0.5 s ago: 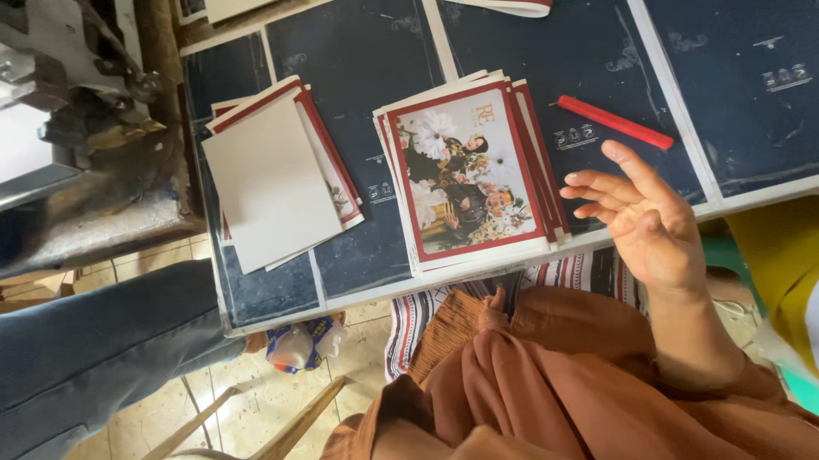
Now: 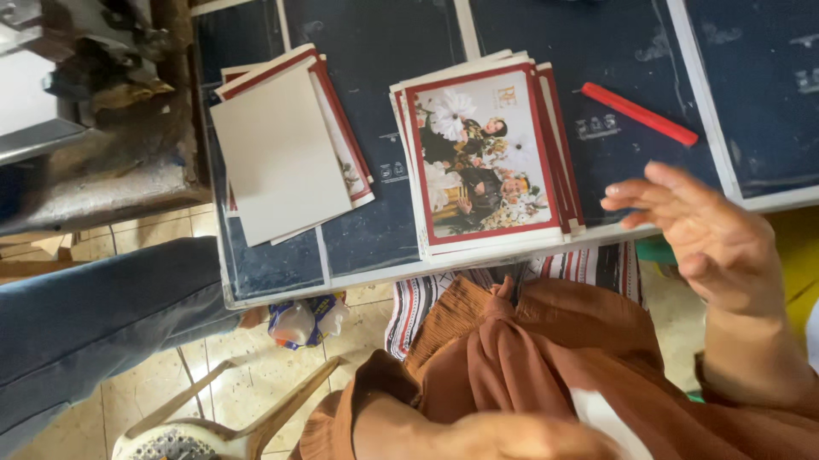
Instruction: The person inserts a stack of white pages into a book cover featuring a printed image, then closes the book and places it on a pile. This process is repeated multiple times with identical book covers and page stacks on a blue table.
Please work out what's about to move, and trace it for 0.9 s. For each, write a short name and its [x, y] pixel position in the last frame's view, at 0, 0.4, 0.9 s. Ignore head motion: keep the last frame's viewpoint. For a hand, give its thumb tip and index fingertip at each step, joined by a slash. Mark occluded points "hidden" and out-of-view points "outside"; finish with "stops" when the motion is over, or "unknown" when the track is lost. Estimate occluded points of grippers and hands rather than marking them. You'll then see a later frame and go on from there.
small white paper scrap: [607, 422] [376, 310] [392, 355]
left hand: [558, 440]/outside [382, 338]/[380, 341] [388, 369]/[397, 368]
right hand: [686, 265]/[651, 171] [630, 273]/[592, 232] [605, 257]/[578, 223]

